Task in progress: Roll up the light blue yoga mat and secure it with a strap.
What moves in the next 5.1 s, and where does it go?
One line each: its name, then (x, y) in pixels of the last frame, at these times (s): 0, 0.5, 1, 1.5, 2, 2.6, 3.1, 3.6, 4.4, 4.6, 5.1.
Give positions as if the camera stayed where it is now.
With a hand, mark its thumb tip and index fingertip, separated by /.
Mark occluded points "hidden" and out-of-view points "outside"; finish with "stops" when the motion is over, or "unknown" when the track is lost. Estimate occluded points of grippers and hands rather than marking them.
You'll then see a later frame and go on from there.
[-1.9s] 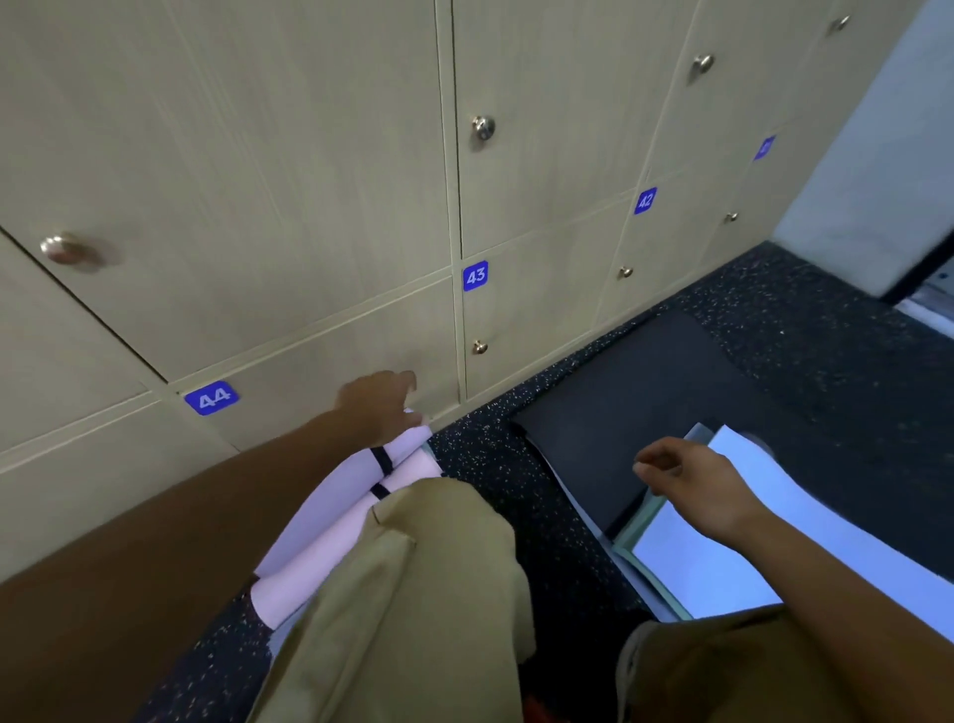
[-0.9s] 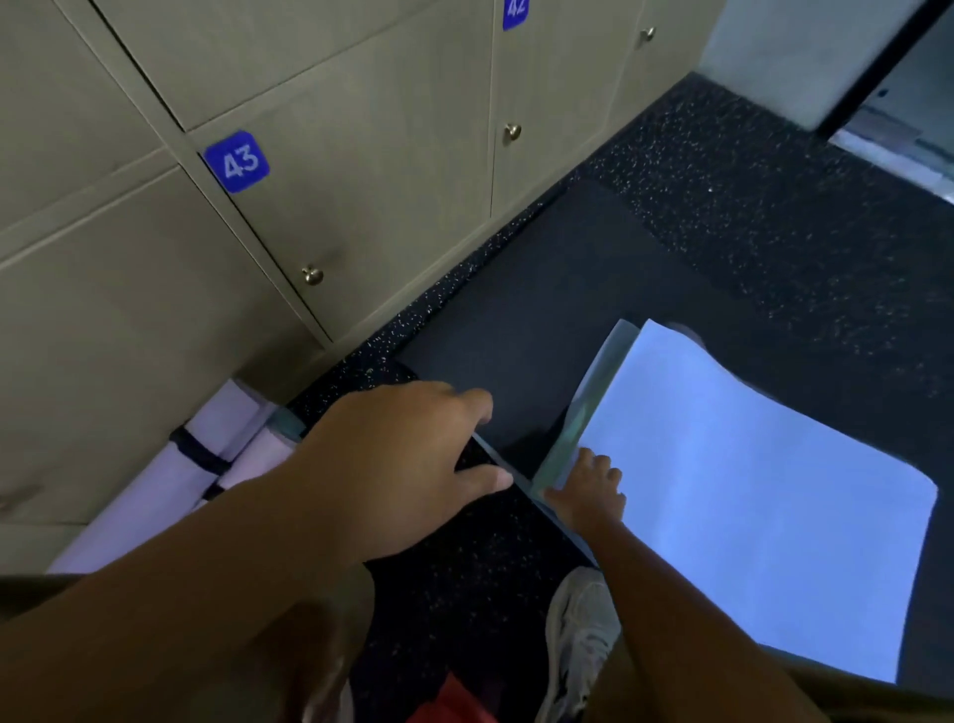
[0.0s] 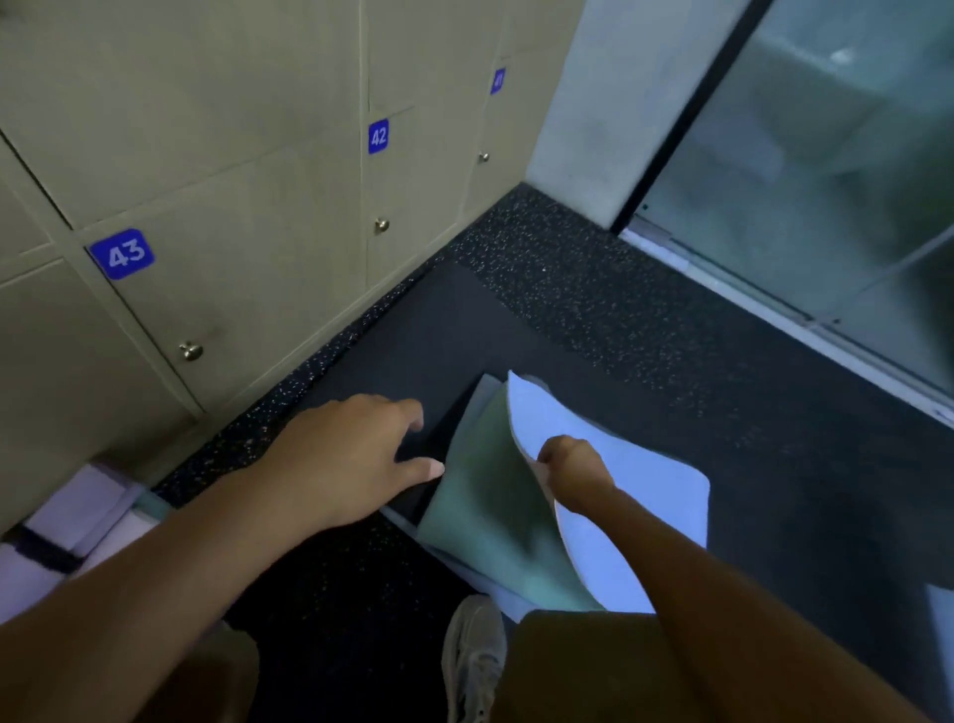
light blue yoga mat with pink underside: (634, 499) (674, 468) (635, 514) (578, 431) (524, 500) hidden hidden hidden hidden hidden hidden
left hand: (447, 464)/(424, 428) (560, 485)/(550, 411) (598, 436)/(569, 425) (522, 325)/(507, 339) (463, 292)/(425, 212) unknown
right hand: (552, 467)/(542, 459) (691, 488)/(667, 441) (674, 437)/(654, 397) (473, 464)/(530, 406) (552, 429)/(561, 432) outside unknown

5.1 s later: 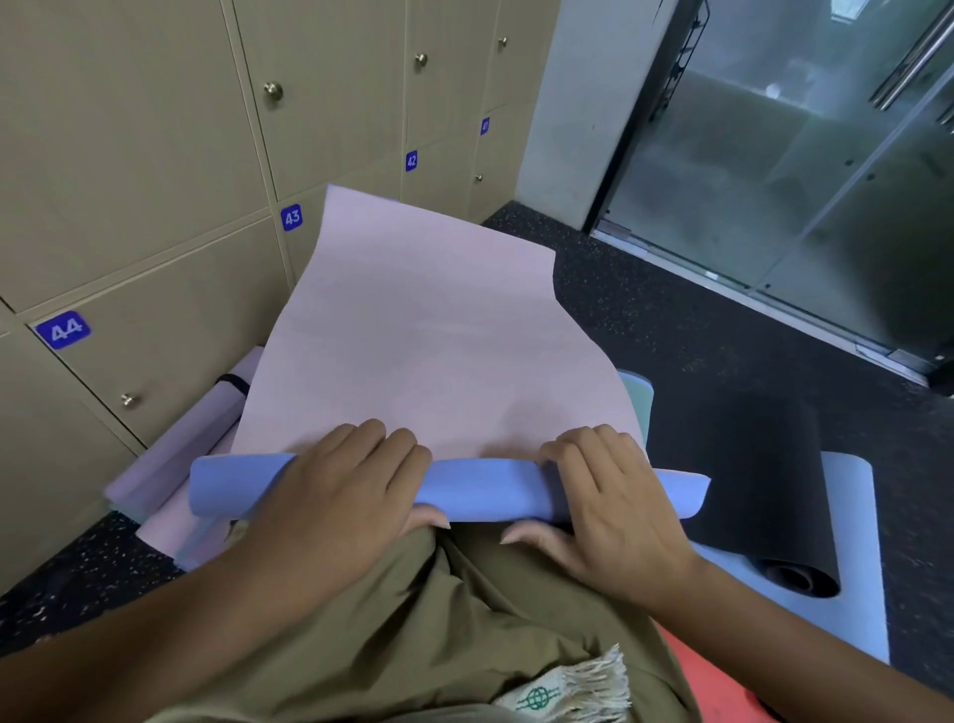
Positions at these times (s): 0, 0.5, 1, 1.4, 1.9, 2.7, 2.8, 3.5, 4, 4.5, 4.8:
light blue yoga mat with pink underside: (440, 365) (435, 380) (438, 409) (438, 408) (428, 383) (417, 374) (421, 368) (437, 329) (428, 322) (438, 318) (441, 317)
left hand: (445, 484)/(392, 467) (450, 521)/(383, 498) (448, 563)/(379, 569) (441, 560)/(382, 559) (442, 528)/(397, 531) (430, 503)/(389, 508) (430, 499)/(391, 505) (443, 412)/(426, 405) (428, 399)/(413, 405) (436, 424)/(423, 391) (441, 392)/(435, 390)
right hand: (503, 514)/(548, 459) (501, 531)/(563, 493) (512, 585)/(562, 560) (513, 578)/(545, 569) (498, 547)/(548, 533) (472, 486)/(511, 467) (474, 475)/(515, 465) (481, 411)/(508, 429) (461, 389)/(485, 392) (477, 384)/(492, 377) (480, 408)/(494, 385)

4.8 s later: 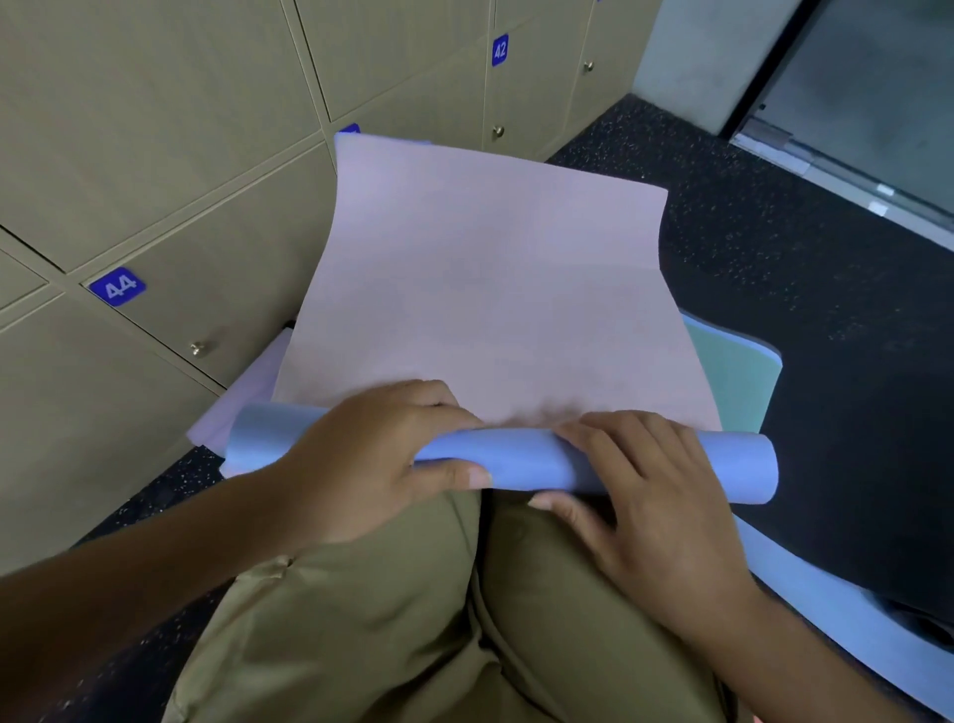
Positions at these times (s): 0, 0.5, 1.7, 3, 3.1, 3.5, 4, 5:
light blue yoga mat with pink underside: (499, 335) (487, 317) (498, 303) (488, 279) (488, 278) (501, 270) (511, 253) (499, 570)
left hand: (485, 465)/(484, 435) (475, 416)/(475, 383) (494, 372)/(491, 331) (482, 319)/(462, 265) (487, 335)/(460, 262) (498, 303)/(459, 271) (502, 296)/(471, 236) (482, 710)/(452, 577)
right hand: (542, 483)/(567, 434) (534, 408)/(563, 419) (529, 389)/(544, 347) (540, 262)/(555, 301) (537, 256)/(570, 296) (536, 275)/(562, 265) (546, 267)/(597, 234) (561, 652)/(598, 561)

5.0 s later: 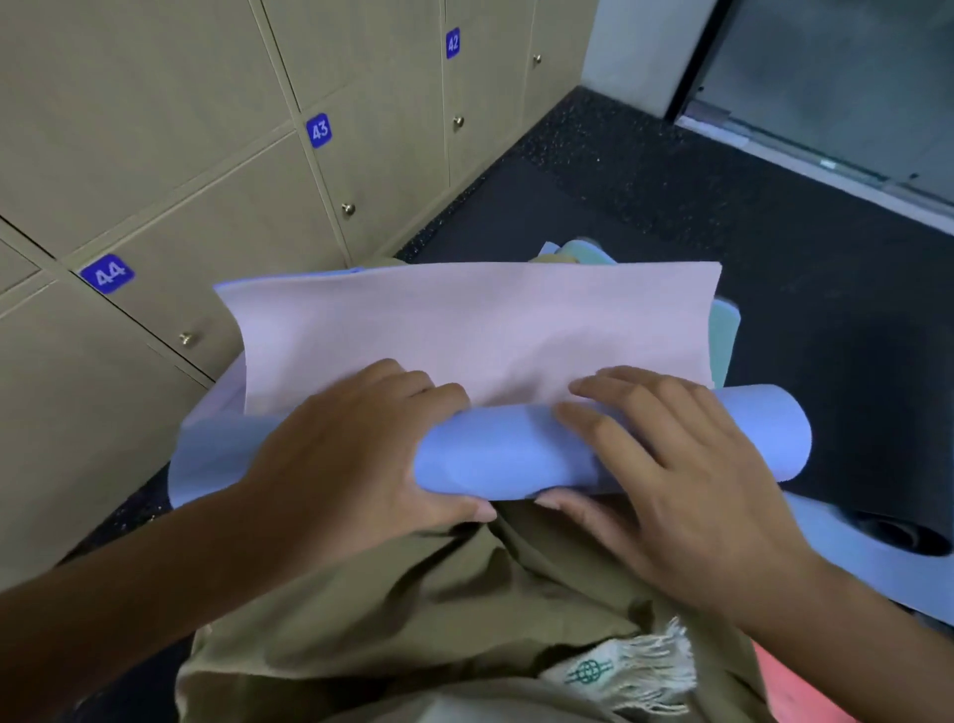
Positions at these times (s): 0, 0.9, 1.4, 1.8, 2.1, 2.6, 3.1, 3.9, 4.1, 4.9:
light blue yoga mat with pink underside: (492, 417) (492, 373) (493, 343) (497, 323) (500, 306) (500, 277) (429, 207) (643, 189) (617, 172) (662, 244)
left hand: (488, 516)/(453, 435) (485, 417)/(466, 345) (481, 341)/(471, 308) (491, 346)/(483, 291) (505, 366)/(479, 262) (506, 330)/(474, 265) (547, 311)/(542, 236) (686, 237)/(654, 104) (705, 191)/(636, 64) (752, 255)/(706, 142)
right hand: (549, 472)/(573, 403) (539, 362)/(543, 346) (552, 362)/(561, 312) (546, 298)/(542, 289) (557, 277)/(556, 267) (588, 280)/(591, 239) (624, 256)/(624, 241) (686, 57)/outside outside (758, 165)/(811, 45)

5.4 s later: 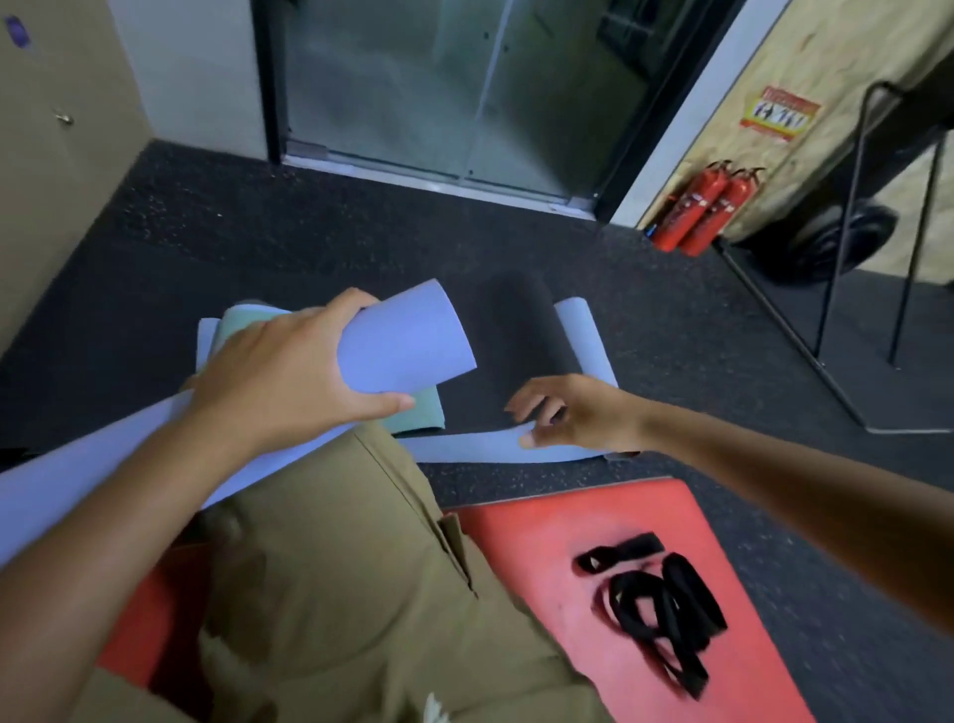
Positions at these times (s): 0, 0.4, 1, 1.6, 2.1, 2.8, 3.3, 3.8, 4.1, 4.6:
light blue yoga mat with pink underside: (253, 417) (273, 417) (257, 416) (239, 426) (235, 423) (231, 422) (215, 424) (193, 433) (176, 442) (187, 377)
black loop strap: (619, 553) (626, 557) (581, 522) (535, 465) (538, 411) (522, 369) (470, 352) (432, 312) (391, 320) (302, 238)
left hand: (411, 398)/(379, 313) (424, 414)/(399, 328) (419, 414)/(391, 332) (420, 414)/(390, 332) (422, 412)/(389, 327) (418, 407)/(385, 327) (413, 407)/(378, 329) (399, 397)/(353, 324) (394, 398)/(342, 332) (312, 366)/(253, 276)
right hand: (521, 444)/(511, 416) (611, 567)/(600, 539) (571, 505)/(575, 500) (530, 450)/(544, 454) (515, 410)/(531, 431) (519, 376)/(494, 344) (439, 379)/(445, 323) (400, 334)/(386, 281) (372, 349)/(371, 307) (320, 243)/(295, 209)

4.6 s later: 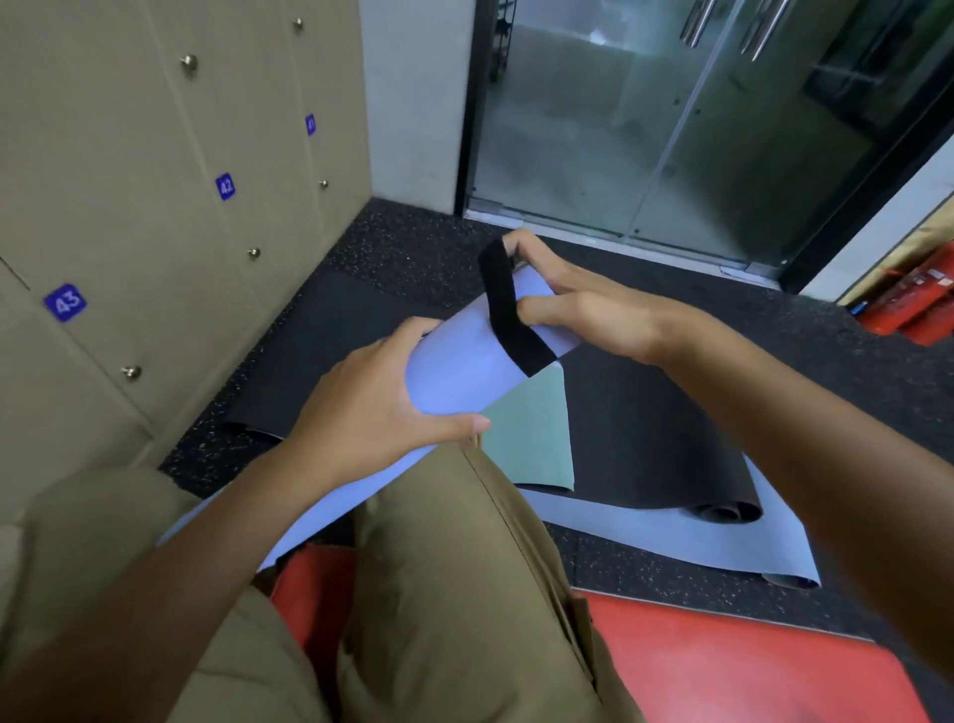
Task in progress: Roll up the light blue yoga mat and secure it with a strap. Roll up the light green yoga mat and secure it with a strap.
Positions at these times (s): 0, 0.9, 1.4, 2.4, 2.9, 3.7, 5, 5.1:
light blue yoga mat with pink underside: (395, 417) (328, 382) (339, 386) (74, 250) outside (74, 621) hidden hidden
black loop strap: (507, 313) (401, 261) (392, 265) (192, 137) (95, 336) (124, 559) hidden hidden
left hand: (491, 426)/(455, 336) (441, 334)/(377, 188) (441, 260)/(374, 241) (202, 213)/(151, 146) (111, 383)/(55, 342) (77, 552)/(18, 562) (288, 374)/(279, 364) (286, 371)/(277, 362)
right hand: (520, 318)/(501, 284) (389, 244)/(453, 144) (422, 183)/(451, 166) (291, 106)/(327, 79) (252, 300)/(251, 299) (233, 387)/(236, 383) (369, 430)/(374, 415) (377, 440)/(379, 419)

